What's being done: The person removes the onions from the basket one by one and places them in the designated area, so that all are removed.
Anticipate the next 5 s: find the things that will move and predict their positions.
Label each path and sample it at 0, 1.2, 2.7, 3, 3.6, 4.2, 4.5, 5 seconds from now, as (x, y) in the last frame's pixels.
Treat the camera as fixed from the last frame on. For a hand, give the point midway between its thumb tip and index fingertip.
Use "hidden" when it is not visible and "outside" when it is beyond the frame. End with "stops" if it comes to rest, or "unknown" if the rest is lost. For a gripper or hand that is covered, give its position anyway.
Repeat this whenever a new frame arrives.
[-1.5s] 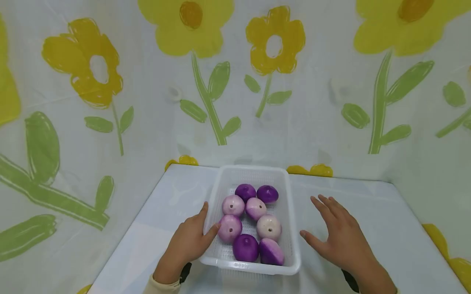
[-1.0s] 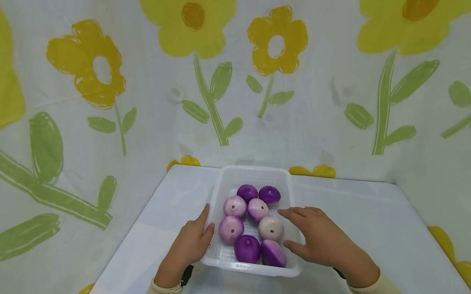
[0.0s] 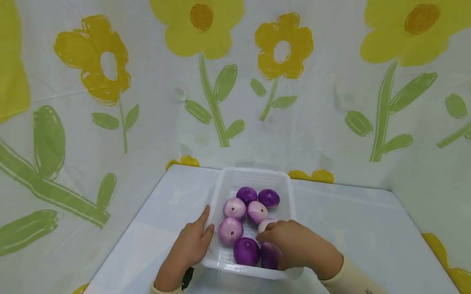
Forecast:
purple and pink onion: (270, 256) (271, 253) (312, 204) (309, 205) stops
right hand: (267, 260) (274, 255) (314, 206) (310, 206) (307, 209) stops

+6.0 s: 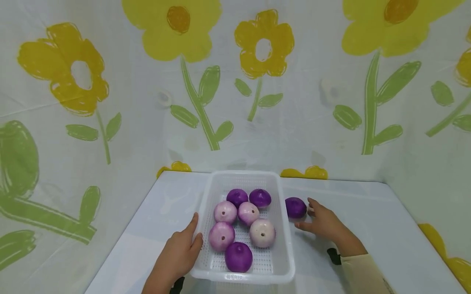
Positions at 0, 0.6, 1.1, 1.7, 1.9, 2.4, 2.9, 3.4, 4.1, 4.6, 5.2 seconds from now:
round purple onion: (238, 257) (238, 257) (238, 257) (238, 257) (238, 257) (238, 257) (238, 257) (240, 254) (245, 240) (259, 228) (290, 209)
right hand: (301, 214) (299, 212) (268, 227) (244, 248) (241, 256) (241, 264) (235, 263) (239, 260) (244, 245) (258, 233) (292, 214)

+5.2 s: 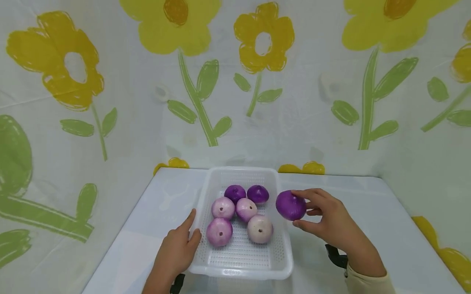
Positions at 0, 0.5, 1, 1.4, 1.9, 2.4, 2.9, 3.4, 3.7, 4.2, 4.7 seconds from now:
round purple onion: (291, 205) (314, 196) (319, 202) (316, 203) stops
right hand: (293, 209) (316, 200) (320, 206) (317, 207) stops

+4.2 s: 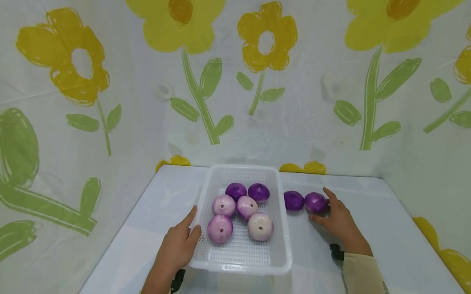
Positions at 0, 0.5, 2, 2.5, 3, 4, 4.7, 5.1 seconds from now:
right hand: (316, 203) (316, 203) (317, 204) (315, 205) (298, 191) (230, 218) (221, 234) (222, 234)

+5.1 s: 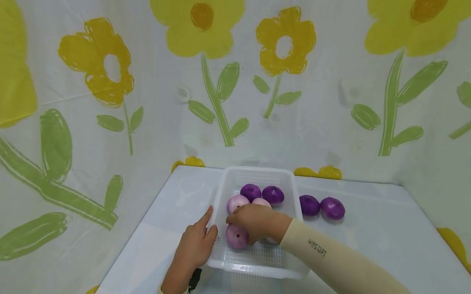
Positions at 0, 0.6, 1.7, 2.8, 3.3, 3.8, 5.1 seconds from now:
purple onion with pink base: (238, 235) (241, 236) (232, 236) (234, 229) (236, 229) (241, 229) (344, 211)
right hand: (237, 235) (240, 237) (231, 238) (232, 234) (235, 237) (239, 237) (346, 211)

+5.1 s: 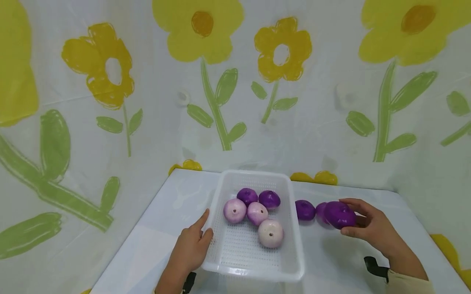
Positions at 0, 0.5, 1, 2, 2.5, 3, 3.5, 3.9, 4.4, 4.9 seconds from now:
purple onion with pink base: (339, 215) (357, 209) (356, 215) (351, 217) stops
right hand: (341, 215) (359, 210) (359, 216) (354, 219) stops

